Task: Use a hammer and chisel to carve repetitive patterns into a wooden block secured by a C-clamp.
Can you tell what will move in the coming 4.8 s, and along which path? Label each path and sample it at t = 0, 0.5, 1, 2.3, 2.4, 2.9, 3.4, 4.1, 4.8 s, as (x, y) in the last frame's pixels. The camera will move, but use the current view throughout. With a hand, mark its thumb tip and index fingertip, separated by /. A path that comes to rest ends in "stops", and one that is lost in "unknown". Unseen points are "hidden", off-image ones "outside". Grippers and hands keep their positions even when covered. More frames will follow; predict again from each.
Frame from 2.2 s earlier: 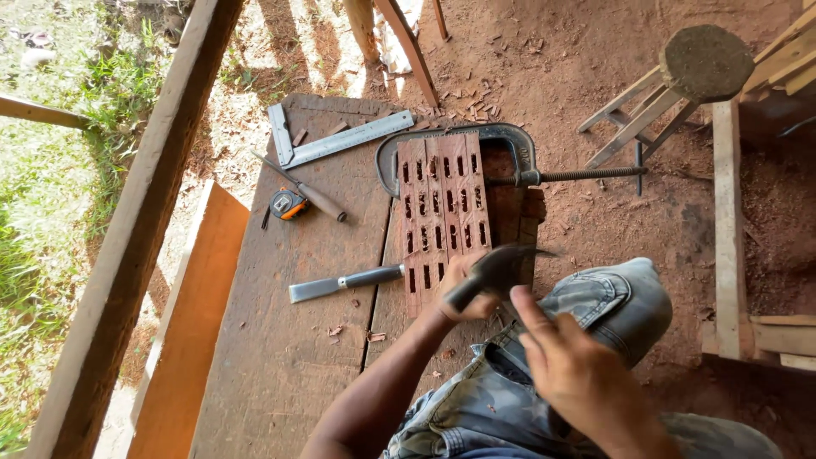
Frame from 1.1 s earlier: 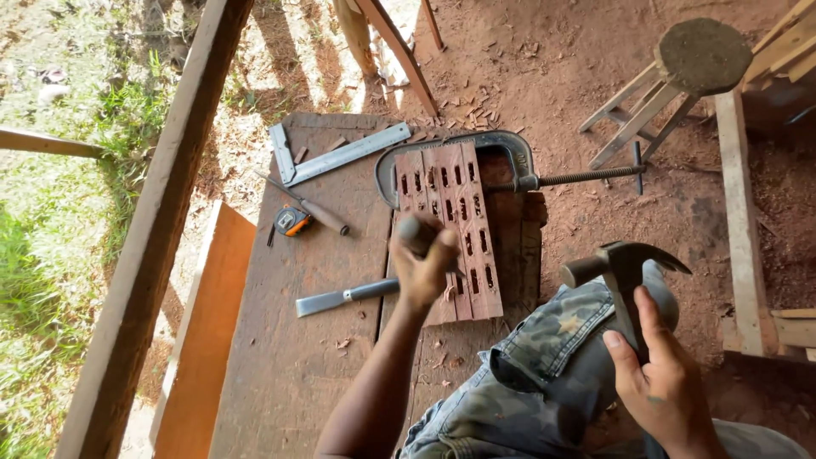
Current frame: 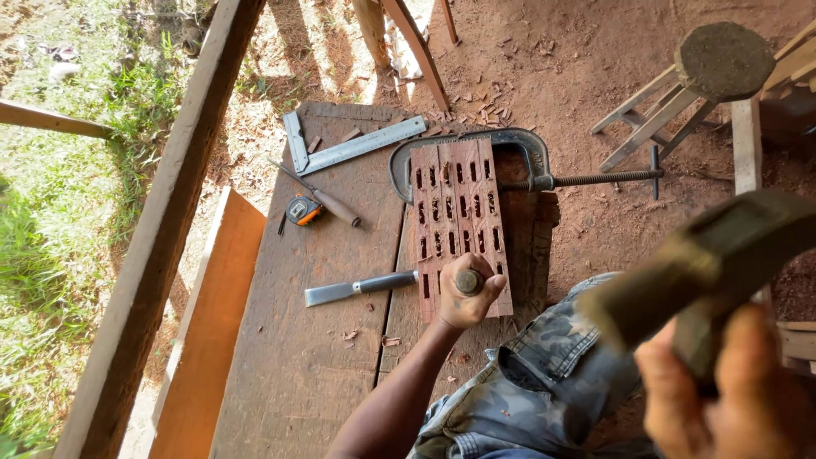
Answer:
claw hammer: (708, 306) (595, 282) (624, 297) (625, 298) (626, 295) (625, 299) (622, 299) (619, 305) (616, 304)
chisel with round wooden handle: (468, 282) (491, 209) (503, 331) (484, 193) (484, 187) (459, 247) (433, 304) (491, 261) (480, 223)
left hand: (505, 277)/(487, 284) (518, 218)/(509, 223) (533, 312)/(514, 307) (499, 189)/(493, 195) (489, 191)/(484, 187) (464, 257)/(452, 260) (428, 297)/(429, 310) (531, 266)/(515, 270) (517, 237)/(509, 216)
right hand: (644, 346)/(685, 313) (595, 333)/(604, 279) (616, 337)/(638, 290) (613, 337)/(641, 291) (613, 337)/(641, 292) (613, 339)/(641, 294) (609, 339)/(639, 296) (613, 346)/(633, 301) (608, 346)/(630, 301)

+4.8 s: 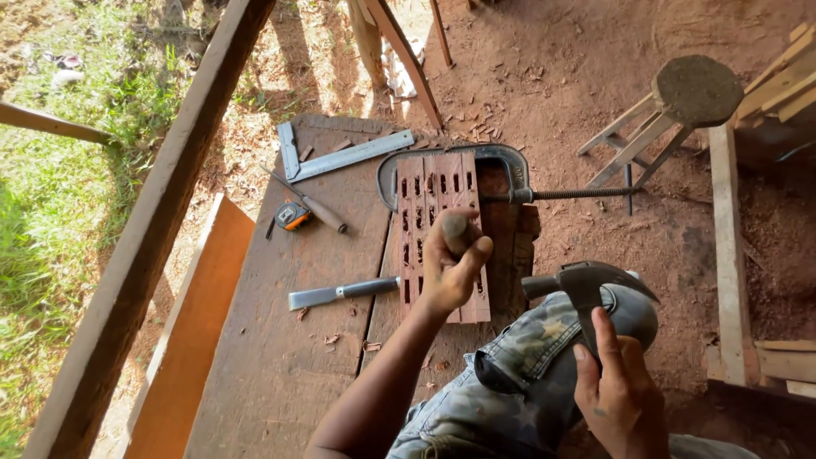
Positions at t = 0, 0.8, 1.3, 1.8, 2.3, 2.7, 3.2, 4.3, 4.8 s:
chisel with round wooden handle: (455, 229) (478, 250) (464, 243) (483, 240) (476, 257) (478, 249) (488, 256) (496, 261) (508, 265)
left hand: (489, 243)/(483, 223) (497, 256)/(483, 250) (493, 255)/(484, 250) (513, 257)/(493, 256) (502, 273)/(484, 274) (503, 269)/(488, 267) (514, 276)/(494, 272) (518, 282)/(501, 277) (530, 286)/(517, 277)

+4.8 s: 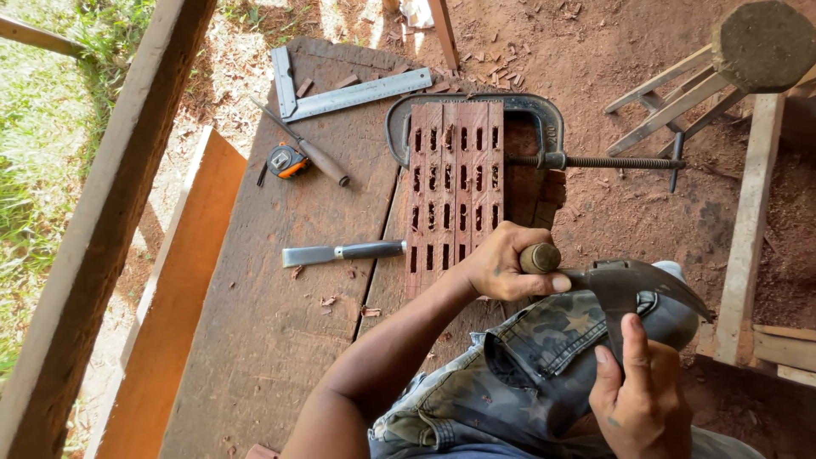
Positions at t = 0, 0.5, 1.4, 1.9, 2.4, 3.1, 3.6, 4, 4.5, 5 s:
claw hammer: (620, 311) (628, 315) (586, 314) (568, 309) (651, 301) (665, 310) (665, 311) (664, 311) (667, 311) (647, 311)
chisel with round wooden handle: (537, 259) (476, 227) (505, 277) (496, 280) (533, 283) (470, 245) (469, 248) (469, 250) (452, 247) (482, 273)
left hand: (562, 287)/(545, 273) (509, 250)/(504, 250) (529, 299)/(509, 280) (523, 281)/(541, 269) (565, 275)/(540, 267) (510, 253)/(495, 255) (505, 258)/(492, 258) (503, 262)/(490, 260) (490, 264)/(481, 262) (516, 287)/(493, 282)
right hand: (602, 352)/(634, 315) (609, 354)/(643, 319) (616, 366)/(618, 308) (566, 366)/(582, 305) (634, 332)/(668, 282) (651, 338)/(685, 281) (651, 339)/(684, 280) (651, 339)/(683, 281) (653, 339)/(685, 281) (630, 343)/(672, 295)

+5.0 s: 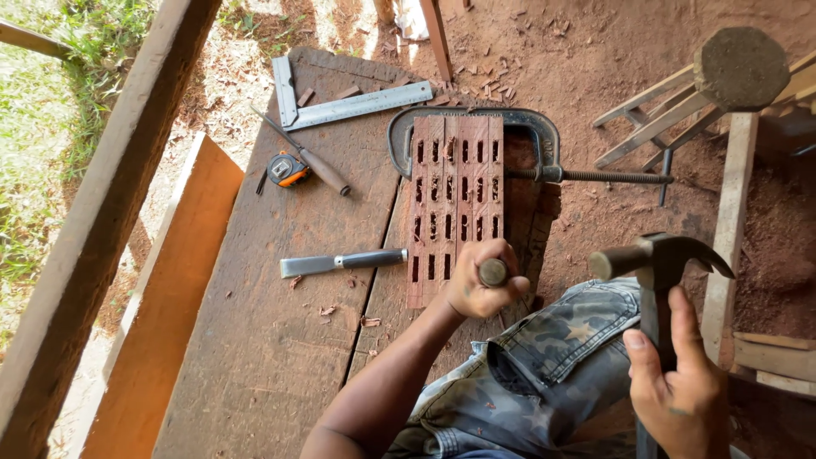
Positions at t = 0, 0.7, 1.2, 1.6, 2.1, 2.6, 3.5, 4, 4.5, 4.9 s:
claw hammer: (655, 309) (808, 385) (793, 349) (618, 297) (686, 293) (687, 294) (696, 293) stops
chisel with round wooden handle: (492, 272) (515, 272) (516, 269) (518, 256) (515, 349) (531, 213) (511, 232) (499, 241) (501, 241) (511, 212)
left hand: (527, 285)/(503, 281) (542, 289)/(517, 282) (542, 298)/(526, 288) (548, 260)/(536, 264) (551, 321)/(523, 336) (560, 224)/(538, 227) (542, 232)/(522, 236) (527, 246)/(522, 239) (528, 251)/(521, 244) (535, 226)/(530, 220)
right hand: (639, 340)/(680, 293) (725, 413)/(738, 382) (753, 378)/(777, 324) (611, 342)/(633, 287) (663, 318)/(708, 270) (664, 314)/(714, 269) (669, 311)/(720, 271) (672, 312)/(725, 274) stops

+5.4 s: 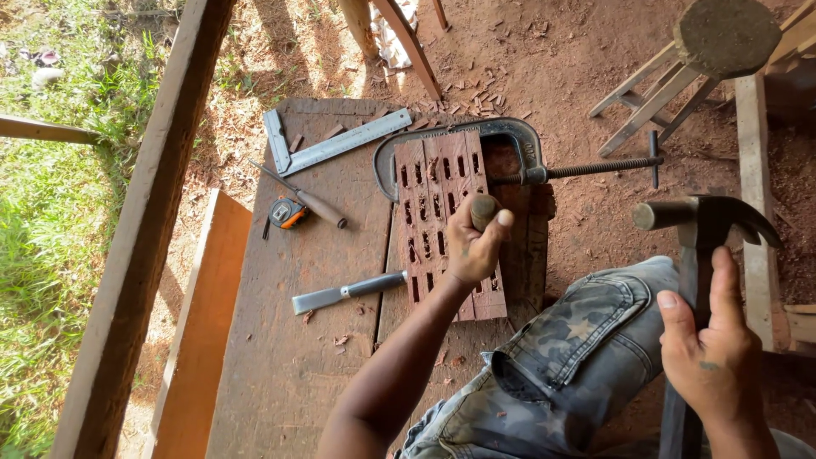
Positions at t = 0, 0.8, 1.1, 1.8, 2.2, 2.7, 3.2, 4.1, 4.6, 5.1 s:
claw hammer: (696, 274) (704, 273) (707, 274) (710, 273) (714, 272) (707, 272) (779, 323) (582, 298) (662, 301) (674, 301)
chisel with round wooden handle: (483, 210) (479, 218) (513, 206) (542, 207) (481, 219) (494, 228) (503, 249) (492, 282) (487, 219) (444, 258)
left hand: (509, 215)/(496, 222) (502, 225)/(500, 230) (538, 212)/(522, 219) (569, 216)/(554, 218) (514, 232)/(497, 235) (527, 231)/(506, 238) (536, 253)/(513, 251) (526, 285)/(505, 294) (518, 234)/(507, 248) (476, 253)/(470, 258)
right hand: (673, 300)/(723, 252) (679, 300)/(732, 253) (681, 301)/(734, 253) (684, 301)/(740, 253) (685, 301)/(742, 254) (678, 297)/(734, 252) (726, 340)/(759, 300) (582, 338)/(597, 281) (643, 334)/(686, 285) (652, 334)/(698, 289)

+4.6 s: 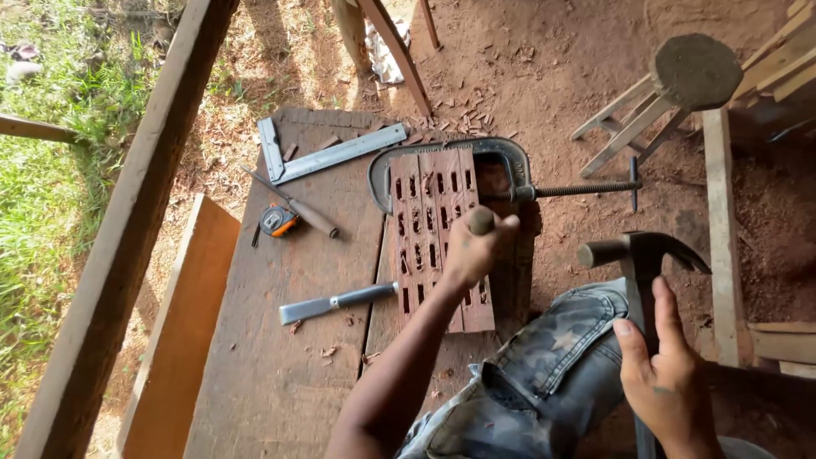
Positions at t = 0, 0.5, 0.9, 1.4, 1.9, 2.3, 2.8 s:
claw hammer: (641, 301) (651, 302) (653, 303) (553, 311) (577, 296) (613, 305) (621, 302)
chisel with round wooden handle: (481, 222) (440, 257) (430, 263) (463, 273) (480, 267) (484, 270) (494, 335)
left hand: (509, 237)/(499, 250) (471, 253)/(464, 257) (462, 259)/(452, 262) (494, 267)/(483, 272) (505, 267)/(489, 268) (507, 269)/(491, 269) (515, 311)/(494, 317)
right hand: (624, 332)/(663, 287) (631, 332)/(672, 291) (632, 334)/(673, 293) (560, 355)/(564, 300) (574, 352)/(583, 318) (581, 347)/(607, 291) (609, 338)/(636, 289)

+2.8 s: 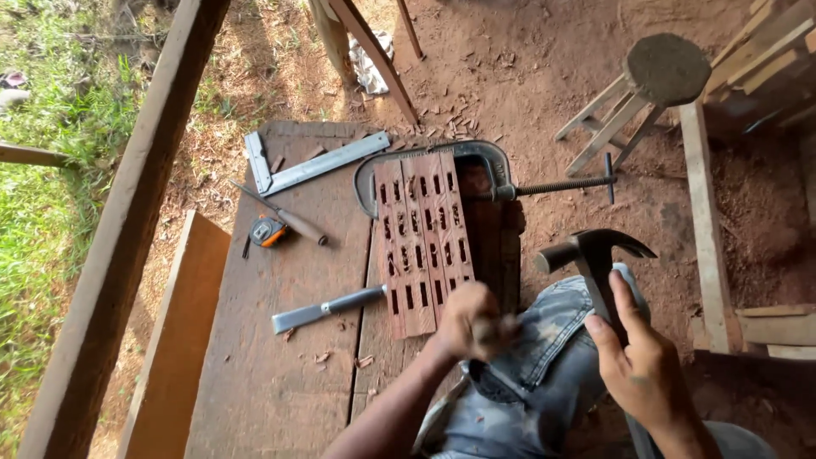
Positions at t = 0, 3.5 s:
claw hammer: (602, 291) (586, 341)
chisel with round wooden handle: (485, 331) (516, 296)
left hand: (504, 307)/(484, 314) (524, 277)/(513, 283)
right hand: (593, 327)/(615, 277) (575, 382)/(580, 337)

